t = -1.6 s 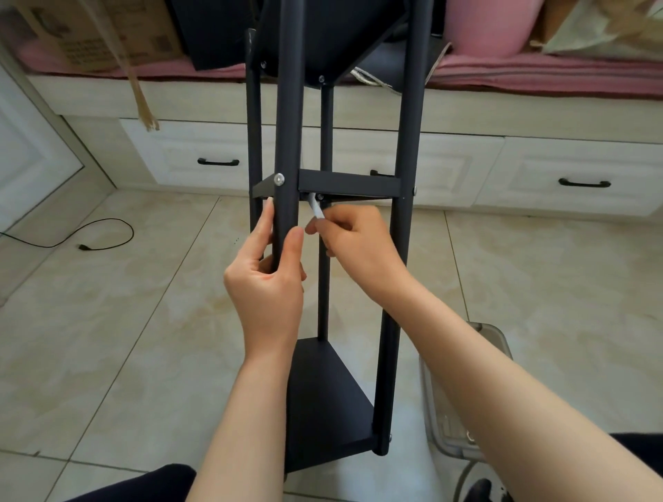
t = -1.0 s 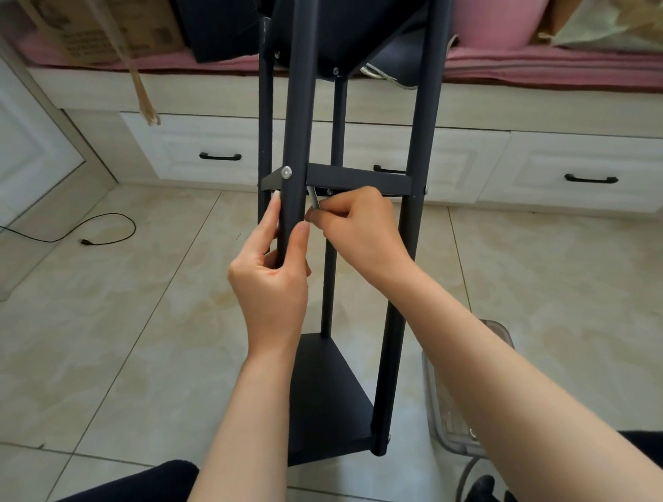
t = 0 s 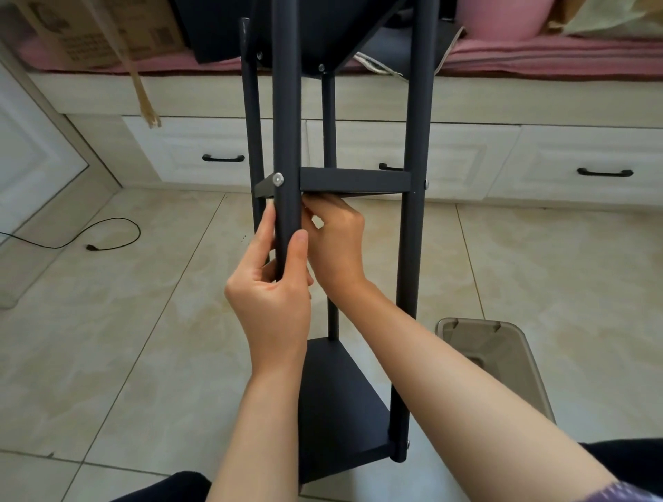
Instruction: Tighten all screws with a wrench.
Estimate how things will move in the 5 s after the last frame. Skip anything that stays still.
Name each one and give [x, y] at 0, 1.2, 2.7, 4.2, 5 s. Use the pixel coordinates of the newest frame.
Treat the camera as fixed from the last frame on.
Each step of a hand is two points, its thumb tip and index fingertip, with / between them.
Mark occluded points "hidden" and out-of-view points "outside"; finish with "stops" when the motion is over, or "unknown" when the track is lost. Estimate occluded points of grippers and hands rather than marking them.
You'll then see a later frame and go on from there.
black three-tier shelf rack: [331, 180] [337, 184] [342, 203] [387, 213] [360, 220]
small silver wrench: hidden [311, 204] [449, 178] [373, 129] [323, 141]
left hand: [299, 233]/[267, 203] [302, 236]/[271, 204] [290, 263]/[265, 232] [292, 274]/[269, 239] [338, 299]/[320, 309]
right hand: [298, 201]/[296, 205] [309, 209]/[306, 216] [444, 204]/[440, 218] [365, 151]/[351, 159] [331, 158]/[314, 163]

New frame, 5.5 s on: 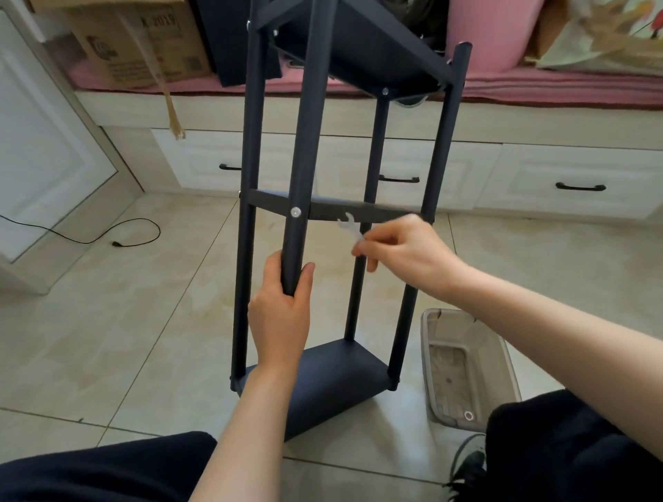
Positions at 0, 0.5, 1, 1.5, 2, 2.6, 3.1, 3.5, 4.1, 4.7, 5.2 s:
black three-tier shelf rack: [331, 210] [337, 209] [336, 208] [339, 209] [346, 209] [338, 208] [332, 209] [334, 210] [341, 211] [350, 212] [343, 210]
small silver wrench: [354, 231] [326, 230] [321, 228] [327, 226] [332, 224] [325, 230] [317, 226] [321, 230] [327, 237] [334, 233] [329, 232]
left hand: [308, 263]/[296, 258] [310, 260]/[305, 251] [307, 257]/[304, 243] [310, 259]/[305, 242] [315, 257]/[310, 243] [307, 257]/[305, 244] [302, 259]/[298, 244] [305, 260]/[300, 245] [311, 260]/[309, 246] [320, 260]/[315, 245] [313, 259]/[307, 246]
right hand: [358, 240]/[352, 254] [328, 239]/[315, 248] [317, 230]/[313, 248] [314, 229]/[310, 239] [330, 232]/[319, 234] [327, 238]/[316, 238] [310, 230]/[304, 232] [312, 228]/[309, 231] [332, 244]/[315, 247] [333, 234]/[325, 256] [326, 230]/[322, 235]

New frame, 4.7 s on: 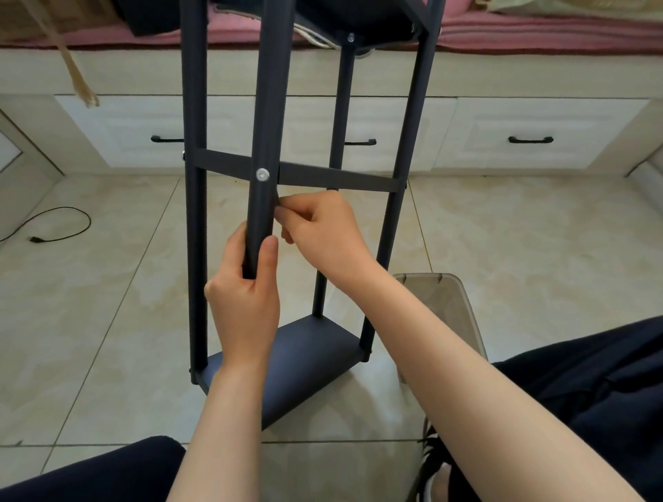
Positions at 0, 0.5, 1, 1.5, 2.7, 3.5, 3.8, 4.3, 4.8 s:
black three-tier shelf rack: [295, 175] [287, 174] [280, 174] [273, 176] [275, 178] [280, 184] [282, 186] [279, 186] [283, 215]
small silver wrench: [279, 202] [274, 201] [269, 201] [265, 201] hidden [403, 195] [400, 147] [372, 121] [367, 110]
left hand: [264, 235]/[260, 219] [256, 235]/[250, 220] [246, 238]/[240, 220] [241, 240]/[235, 225] [235, 242]/[233, 229] [238, 261]/[238, 248] [230, 269]/[230, 257] [199, 262]/[187, 252] [204, 281]/[192, 270]
right hand: [278, 203]/[270, 230] [271, 200]/[268, 207] [258, 192]/[255, 194] [274, 207]/[260, 218] [254, 204]/[251, 205] [407, 212]/[406, 215] [393, 163]/[397, 159] [365, 141]/[361, 147] [365, 136]/[359, 143]

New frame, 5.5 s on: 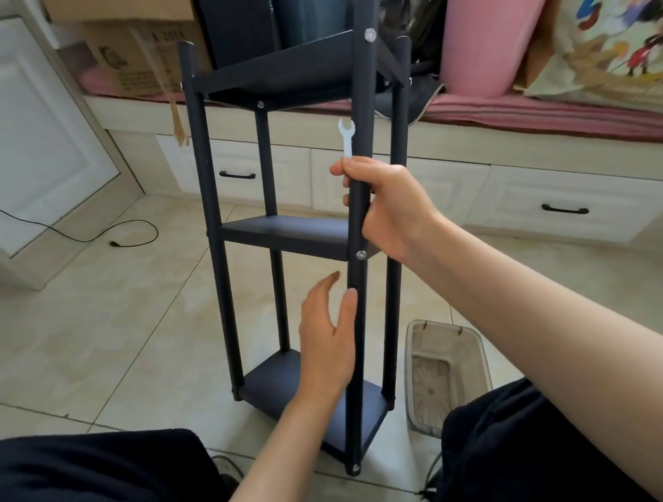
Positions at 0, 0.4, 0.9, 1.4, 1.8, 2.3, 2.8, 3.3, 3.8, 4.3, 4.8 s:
black three-tier shelf rack: [306, 234] [310, 238] [302, 236] [283, 235] [283, 234] [286, 230] [295, 231] [305, 231] stops
small silver wrench: [347, 142] [306, 125] [299, 159] [312, 267] [289, 260] [281, 251] [286, 249] [289, 249] [292, 250] [294, 251] [285, 251]
left hand: [353, 288]/[346, 270] [331, 288]/[329, 284] [295, 284]/[267, 256] [271, 276]/[237, 243] [272, 276]/[242, 238] [275, 271]/[249, 235] [285, 271]/[257, 234] [288, 274]/[264, 236] [283, 276]/[260, 239] [276, 277]/[251, 240] [277, 279]/[252, 241]
right hand: [339, 170]/[330, 174] [299, 158]/[286, 164] [298, 184]/[288, 193] [317, 278]/[312, 293] [295, 272]/[285, 283] [288, 257]/[274, 265] [288, 253]/[277, 259] [289, 254]/[284, 261] [286, 252]/[281, 255] [301, 263]/[289, 259] [287, 255]/[282, 259]

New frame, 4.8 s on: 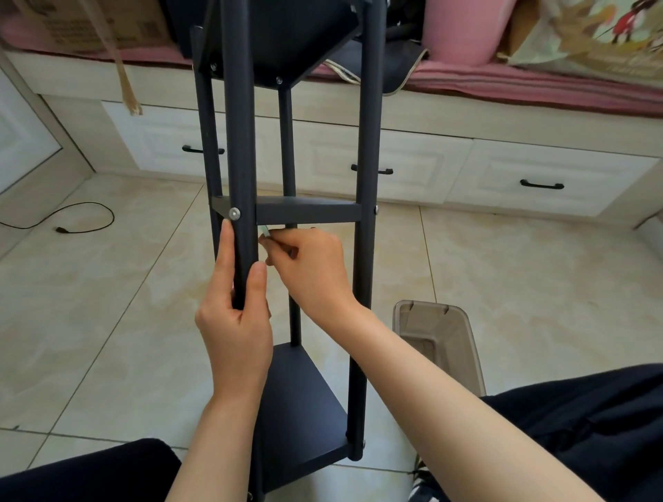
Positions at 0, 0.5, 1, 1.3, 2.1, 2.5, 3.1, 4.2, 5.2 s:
small silver wrench: [264, 232] [252, 230] [259, 235] [264, 238] [261, 229] [262, 231] [264, 234] [271, 228] [278, 232]
right hand: [267, 236]/[261, 241] [254, 237]/[251, 240] [246, 234]/[243, 241] [267, 254]/[262, 274] [265, 235]/[259, 244] [257, 230]/[254, 238] [266, 246]/[259, 259] [275, 234]/[270, 237] [280, 247]/[272, 249]

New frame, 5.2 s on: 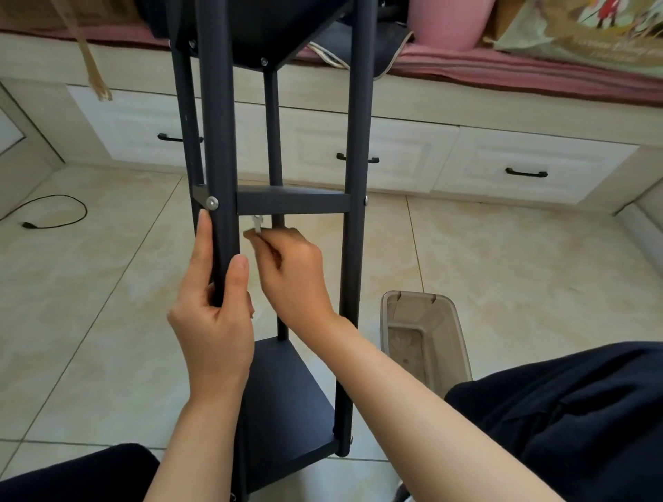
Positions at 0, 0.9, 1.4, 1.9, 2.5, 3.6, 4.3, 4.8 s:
black three-tier shelf rack: [273, 200] [287, 208] [289, 203] [293, 204] [272, 206] [242, 201] [260, 194] [263, 195]
small silver wrench: [258, 224] [370, 155] [361, 126] [348, 109] [264, 114] [292, 252] [253, 223] [256, 221]
left hand: [236, 258]/[200, 212] [252, 278]/[225, 254] [235, 268]/[221, 256] [222, 250]/[224, 242] [279, 271]/[265, 232] [250, 265]/[200, 220] [257, 247]/[215, 198] [250, 256]/[215, 205]
right hand: [260, 239]/[251, 241] [359, 179]/[351, 197] [341, 155]/[330, 168] [325, 146]/[313, 163] [252, 150]/[234, 160] [292, 264]/[290, 274] [260, 231]/[247, 243] [259, 229]/[250, 231]

